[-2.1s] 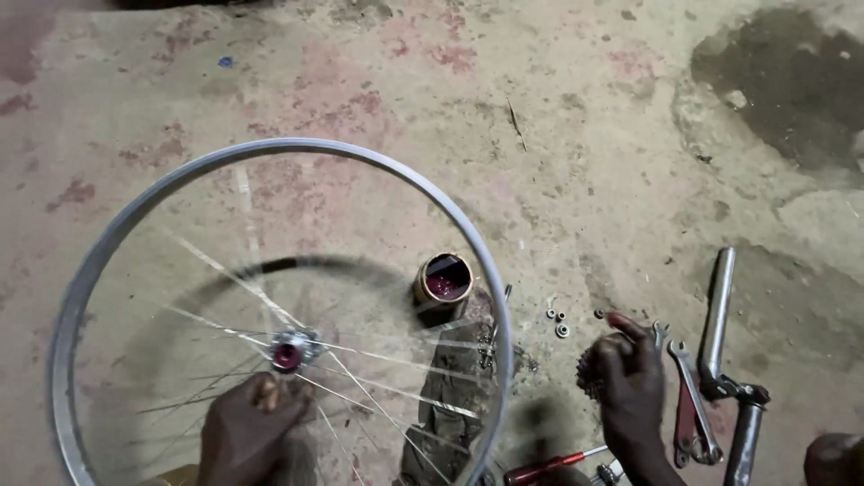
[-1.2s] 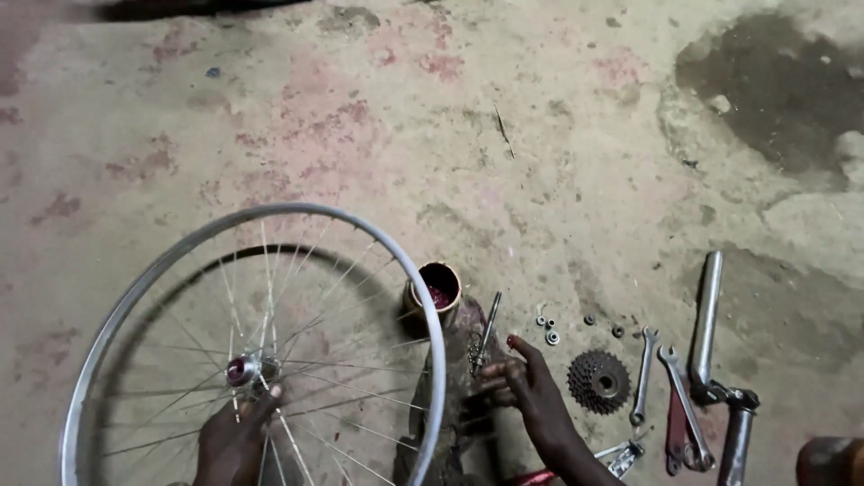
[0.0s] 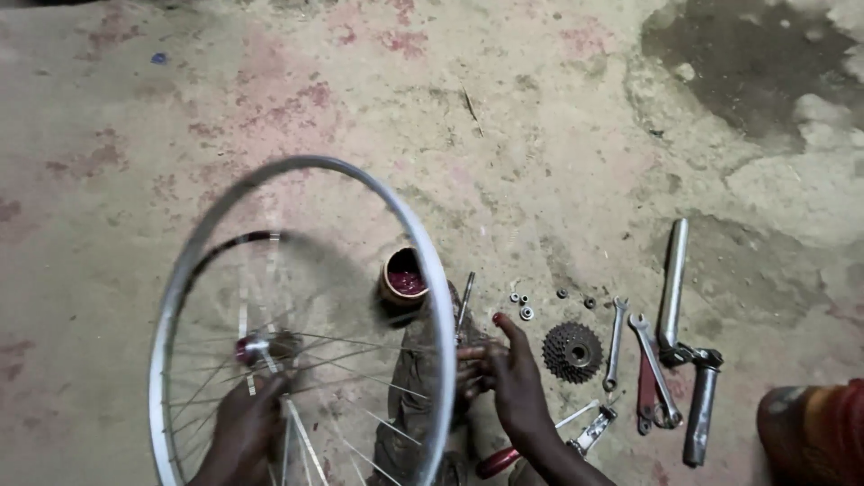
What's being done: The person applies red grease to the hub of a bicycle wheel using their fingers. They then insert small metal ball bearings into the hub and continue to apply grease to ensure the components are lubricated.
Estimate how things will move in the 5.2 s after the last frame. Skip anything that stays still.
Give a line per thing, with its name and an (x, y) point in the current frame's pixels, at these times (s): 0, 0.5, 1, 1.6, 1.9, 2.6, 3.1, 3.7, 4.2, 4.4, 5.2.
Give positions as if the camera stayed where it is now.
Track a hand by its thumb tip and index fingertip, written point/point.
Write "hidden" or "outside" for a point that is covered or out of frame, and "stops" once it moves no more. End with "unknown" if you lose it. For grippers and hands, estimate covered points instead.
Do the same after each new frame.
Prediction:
silver spoked bicycle wheel: (277, 348) (240, 352) (242, 361) (233, 339) (172, 238) (226, 296) (269, 288) (246, 314) (350, 325) (370, 326) (340, 372)
tan jar of red grease: (405, 278) (405, 278) (405, 278) (405, 278) (405, 278) (419, 270) (596, 243) (553, 246) stops
thin steel axle rod: (463, 308) (463, 308) (462, 305) (478, 306) (447, 331) (424, 343) stops
left hand: (279, 383)/(276, 396) (245, 385)/(252, 390) (243, 399)/(254, 403) (235, 372)/(239, 398) (175, 269)/(182, 272) (242, 340)/(237, 362) (265, 338)/(266, 347) (215, 360)/(256, 358) (260, 389)/(276, 369) (58, 386)/(62, 380) (327, 423)/(304, 402)
right hand: (493, 347)/(495, 314) (470, 360)/(500, 318) (459, 337)/(492, 294) (480, 332)/(488, 339) (457, 366)/(480, 330) (404, 281)/(458, 230) (574, 252)/(651, 225) (412, 378)/(452, 301) (409, 350)/(442, 281) (420, 352)/(451, 285) (395, 397)/(396, 325)

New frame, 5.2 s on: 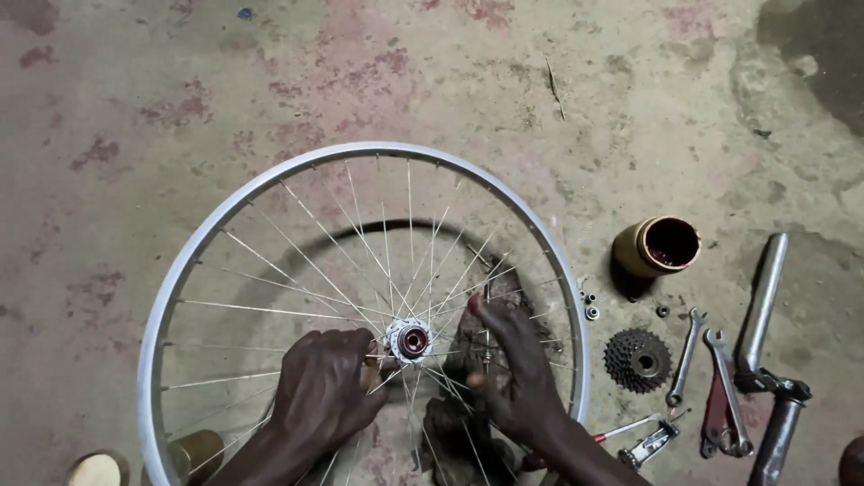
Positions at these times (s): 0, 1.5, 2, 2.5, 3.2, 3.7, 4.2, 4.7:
silver spoked bicycle wheel: (405, 340) (412, 344) (414, 344) (369, 321) (304, 314) (288, 311) (293, 313) (300, 314)
left hand: (389, 386)/(369, 363) (391, 382)/(385, 347) (389, 382)/(383, 345) (364, 369)/(341, 327) (304, 355)/(267, 328) (286, 359)/(257, 346) (287, 358)/(258, 332) (294, 358)/(266, 330)
right hand: (468, 376)/(472, 304) (462, 393)/(430, 357) (480, 371)/(436, 351) (562, 321)/(495, 307) (529, 334)/(520, 328) (516, 344)/(529, 306) (510, 345)/(515, 313) (489, 344)/(497, 317)

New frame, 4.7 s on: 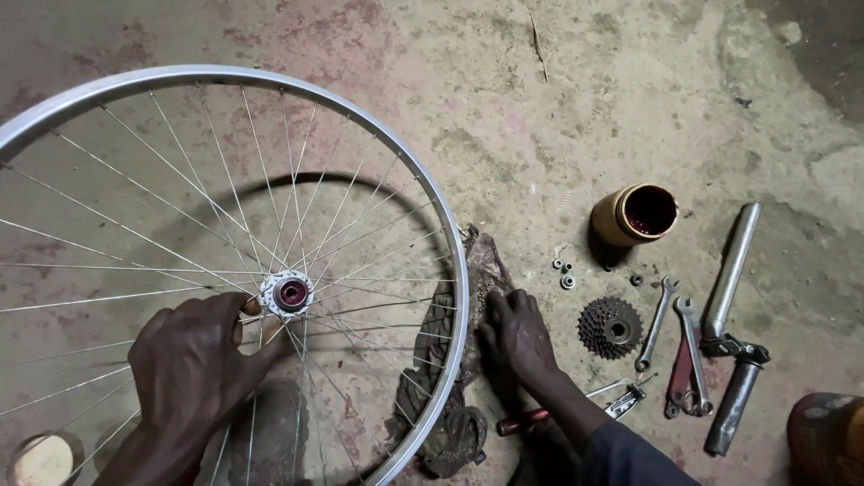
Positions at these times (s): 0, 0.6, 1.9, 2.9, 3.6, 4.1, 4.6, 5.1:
silver spoked bicycle wheel: (286, 293) (297, 291) (392, 326) (394, 328) (399, 314) (413, 334) (407, 319) (403, 314)
left hand: (280, 337)/(250, 309) (293, 335)/(255, 311) (382, 361)/(358, 343) (376, 372)/(357, 346) (398, 377)/(381, 361) (396, 398)/(427, 380) (418, 365)/(433, 379) (418, 360)/(425, 387)
right hand: (483, 326)/(492, 299) (529, 302)/(524, 288) (427, 381)/(415, 329) (401, 406)/(388, 360) (426, 364)/(472, 295) (460, 358)/(490, 293) (434, 388)/(438, 296) (408, 413)/(424, 311)

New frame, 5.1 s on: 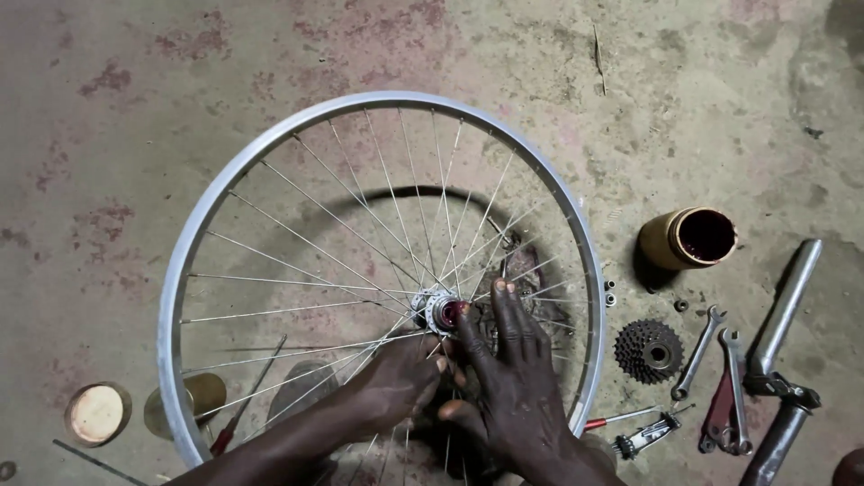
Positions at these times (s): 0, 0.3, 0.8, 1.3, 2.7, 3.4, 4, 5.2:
silver spoked bicycle wheel: (437, 311) (435, 311) (430, 306) (435, 313) (440, 306) (447, 291) (476, 283) (330, 236)
left hand: (451, 357)/(455, 384) (439, 361)/(459, 362) (436, 351)/(449, 371) (443, 354)/(454, 383) (447, 354)/(453, 358) (466, 344)/(469, 345) (408, 306)/(416, 253) (315, 295)/(286, 262)
right hand: (444, 408)/(462, 310) (428, 399)/(455, 308) (453, 380)/(465, 323) (474, 356)/(456, 323) (470, 363)/(466, 345) (478, 339)/(505, 310) (546, 300)/(543, 275) (520, 309)/(517, 287)

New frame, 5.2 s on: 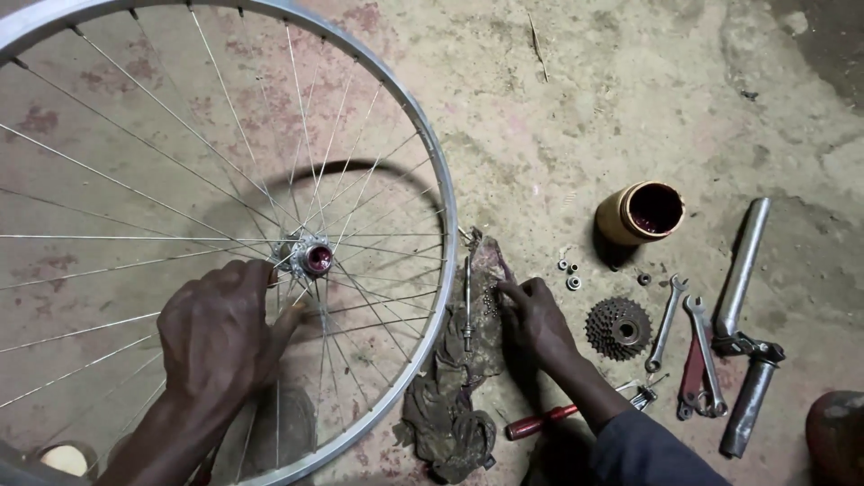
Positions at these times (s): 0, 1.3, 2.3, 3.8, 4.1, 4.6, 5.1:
silver spoked bicycle wheel: (305, 255) (313, 256) (405, 301) (412, 312) stops
left hand: (295, 311)/(265, 283) (311, 309)/(271, 292) (388, 345)/(363, 319) (417, 357)/(375, 327) (414, 360)/(365, 333) (414, 360)/(370, 331) (414, 368)/(372, 328)
right hand: (504, 309)/(500, 288) (499, 305)/(498, 298) (442, 344)/(436, 311) (436, 348)/(431, 329) (430, 359)/(423, 326) (424, 369)/(420, 317) (449, 362)/(438, 310)

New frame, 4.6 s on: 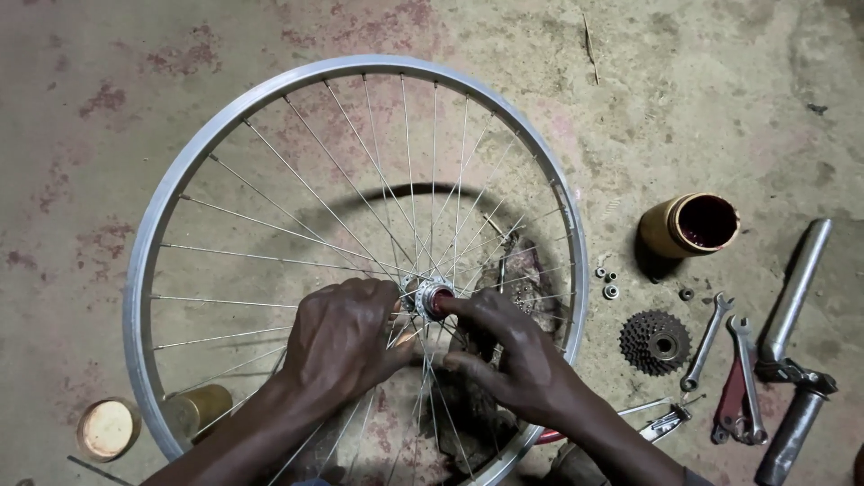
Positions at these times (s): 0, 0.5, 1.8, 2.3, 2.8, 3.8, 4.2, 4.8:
silver spoked bicycle wheel: (429, 297) (427, 295) (428, 301) (428, 297) (428, 300) (441, 277) (462, 311) (379, 269)
left hand: (430, 347)/(386, 315) (429, 354)/(387, 312) (406, 344)/(388, 321) (405, 340)/(386, 313) (407, 338)/(389, 316) (434, 346)/(423, 319) (438, 355)/(411, 305) (370, 325)/(347, 305)
right hand: (441, 356)/(438, 304) (466, 351)/(457, 297) (457, 329)/(446, 305) (465, 343)/(455, 325) (460, 329)/(447, 308) (466, 345)/(493, 318) (520, 312)/(528, 306) (592, 253)/(612, 228)

